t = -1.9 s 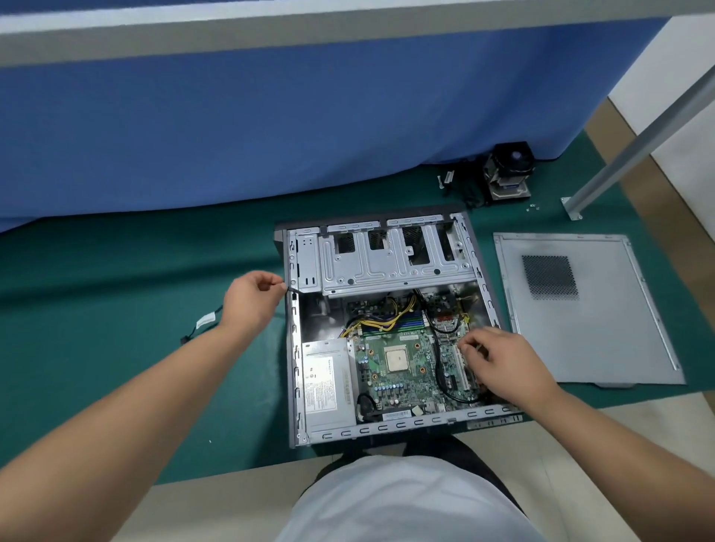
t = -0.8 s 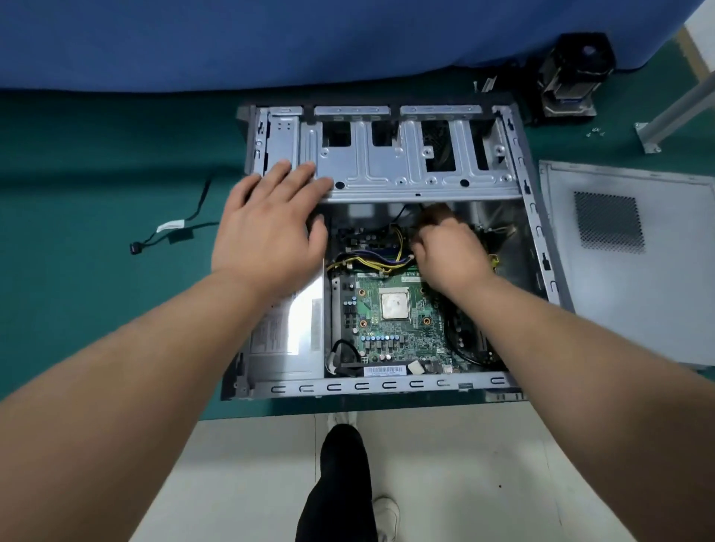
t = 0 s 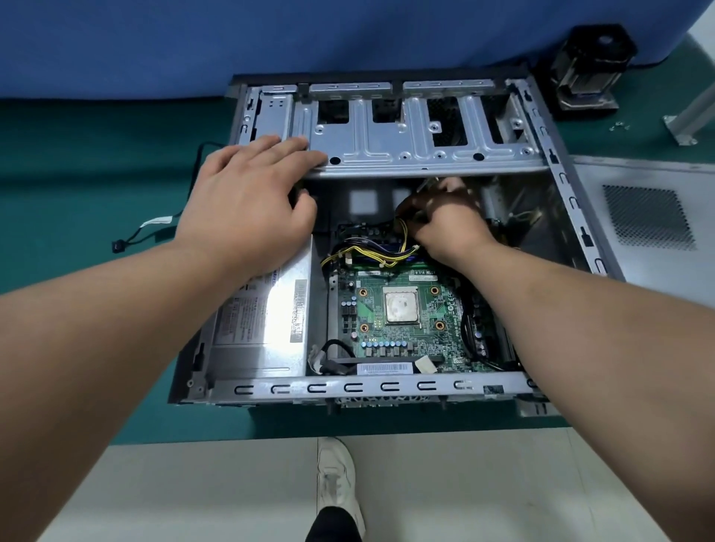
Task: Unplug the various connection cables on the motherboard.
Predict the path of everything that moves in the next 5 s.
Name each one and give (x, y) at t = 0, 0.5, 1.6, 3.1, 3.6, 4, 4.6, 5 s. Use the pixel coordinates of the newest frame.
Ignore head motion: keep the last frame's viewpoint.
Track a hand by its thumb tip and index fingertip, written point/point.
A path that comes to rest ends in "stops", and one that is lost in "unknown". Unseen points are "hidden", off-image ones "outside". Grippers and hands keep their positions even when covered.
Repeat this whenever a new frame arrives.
yellow and black power cable bundle with white plugs: (377, 255) (376, 253) (376, 256) (410, 235) (389, 244) stops
left hand: (303, 188)/(322, 147) (302, 191)/(320, 148) (303, 191)/(323, 149) (424, 308)/(437, 289) (404, 312)/(438, 305) stops
right hand: (405, 225)/(398, 215) (405, 222)/(394, 215) (408, 221)/(396, 213) (445, 217)/(419, 211) (446, 220)/(422, 210) (447, 222)/(424, 209) (445, 221)/(423, 206) (451, 235)/(444, 225)

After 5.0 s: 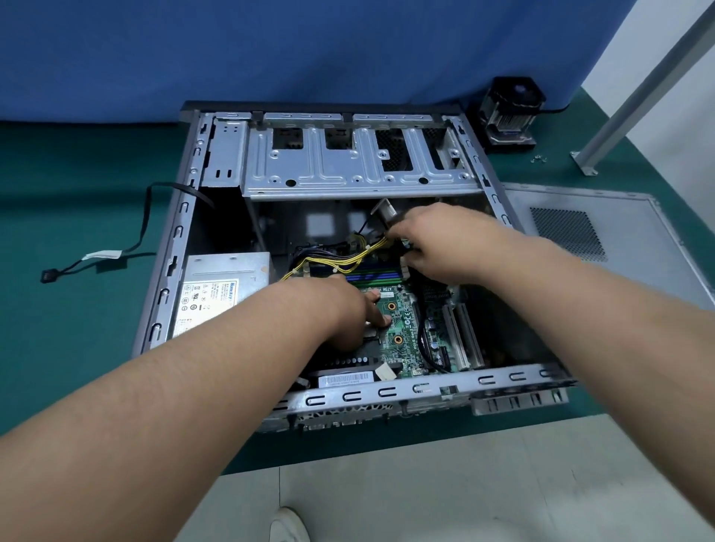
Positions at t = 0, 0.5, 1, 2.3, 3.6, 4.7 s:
yellow and black power cable bundle with white plugs: (343, 262) (334, 258) (337, 242) (231, 162) (273, 172) (268, 163)
left hand: (366, 329)/(393, 321) (369, 324)/(391, 320) (334, 279)/(341, 258) (251, 172)/(229, 172) (259, 189)/(268, 180) (251, 196)/(271, 163)
right hand: (405, 251)/(397, 242) (425, 273)/(457, 275) (433, 260)/(463, 271) (437, 259)/(466, 273) (435, 253)/(467, 269) (311, 253)/(308, 248)

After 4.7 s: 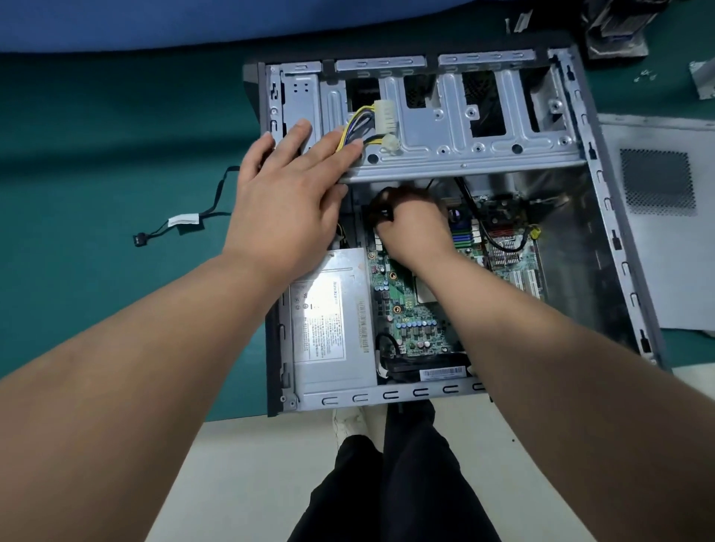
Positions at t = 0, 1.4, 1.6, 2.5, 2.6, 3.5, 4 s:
yellow and black power cable bundle with white plugs: (345, 136) (344, 134) (345, 133) (340, 137) (340, 135) (328, 140) (327, 167)
left hand: (333, 181)/(350, 139) (334, 182)/(350, 140) (334, 183)/(350, 139) (337, 184)/(350, 138) (336, 185)/(351, 138) (342, 184)/(357, 132) (424, 241)/(440, 222)
right hand: (379, 219)/(374, 211) (383, 233)/(379, 217) (406, 260)/(392, 228) (540, 177)/(545, 136) (521, 215)/(536, 156) (480, 274)/(465, 285) (495, 262)/(478, 268)

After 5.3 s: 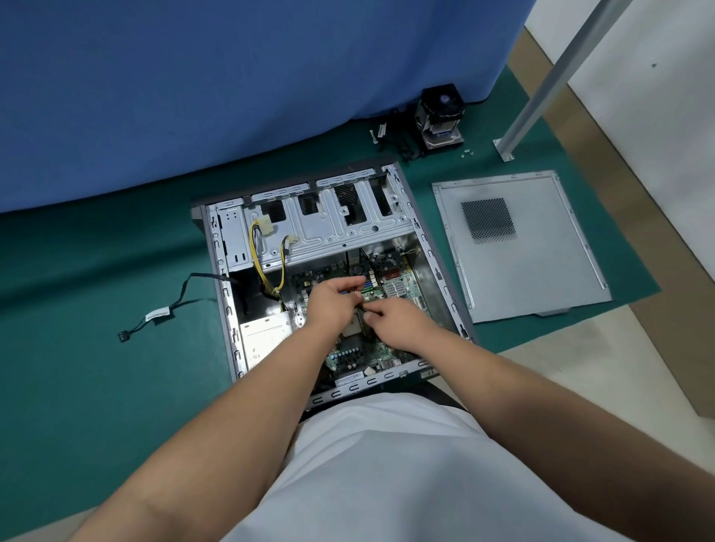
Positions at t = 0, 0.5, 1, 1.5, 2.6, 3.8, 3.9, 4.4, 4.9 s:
black cable with yellow connector: (364, 293) (362, 286) (360, 284) (359, 287) (335, 267) stops
thin black cable with small black connector: (363, 278) (370, 285) (368, 281) (393, 235) (389, 236) stops
left hand: (357, 294)/(364, 279) (362, 293)/(352, 285) (361, 286)/(362, 283) (350, 283)/(349, 281) (329, 271)/(324, 277) (326, 270)/(322, 274) (327, 269)/(322, 274) (326, 269)/(322, 275) (325, 273)/(326, 267)
right hand: (371, 305)/(365, 309) (375, 287)/(370, 280) (371, 280)/(367, 277) (394, 227)/(393, 232) (388, 239)/(380, 228) (382, 246)/(391, 233) (387, 248)/(393, 235) (388, 223)/(386, 226) (387, 241)/(381, 226)

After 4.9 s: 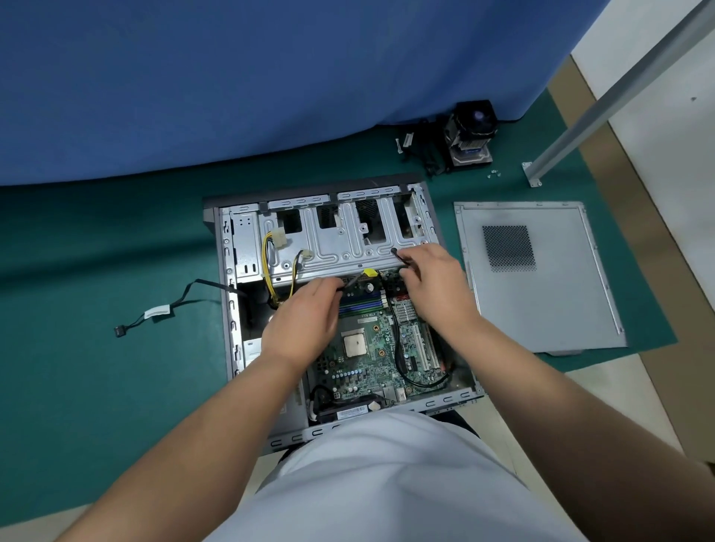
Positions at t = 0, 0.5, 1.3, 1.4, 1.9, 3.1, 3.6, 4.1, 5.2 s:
black cable with yellow connector: (349, 284) (349, 280) (380, 239) (378, 240) (375, 242) (370, 257) (370, 253) stops
long black cable with orange connector: (399, 346) (399, 346) (399, 346) (399, 346) (399, 346) (399, 346) (399, 346) (398, 342) (425, 307)
left hand: (337, 295)/(337, 287) (341, 293)/(343, 283) (351, 231)/(351, 226) (355, 215)/(355, 214) (370, 215)/(359, 215) (346, 244)/(362, 216) (345, 251)/(363, 216) (331, 312)/(345, 282) (339, 332)/(349, 321)
right hand: (405, 268)/(400, 250) (355, 287)/(351, 283) (383, 231)/(385, 245) (382, 231)/(381, 242) (384, 234)/(379, 241) (417, 241)/(409, 239) (412, 302)/(412, 303) (414, 376)/(416, 372) (458, 329)/(444, 320)

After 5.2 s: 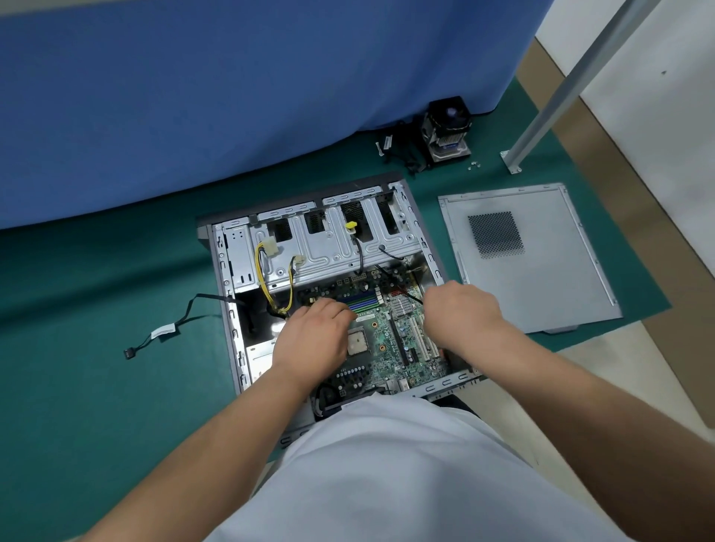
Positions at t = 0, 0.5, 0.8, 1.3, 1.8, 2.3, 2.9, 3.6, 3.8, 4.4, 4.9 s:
long black cable with orange connector: (418, 300) (404, 295) (393, 268) (393, 253) (429, 233) (413, 221) (413, 237) (416, 231) (417, 232) (416, 240) (416, 238)
left hand: (337, 331)/(346, 320) (390, 317)/(398, 291) (386, 292)/(391, 293) (398, 282)/(402, 276) (346, 288)/(354, 271) (318, 292)/(325, 260) (308, 297)/(321, 264) stops
right hand: (448, 315)/(435, 308) (425, 284)/(400, 281) (403, 267)/(394, 247) (390, 256)/(387, 251) (427, 223)/(417, 223) (409, 212)/(407, 213) (407, 210)/(398, 206) (407, 235)/(413, 213) (409, 239)/(422, 228) (421, 256)/(423, 257) (415, 240)/(420, 237)

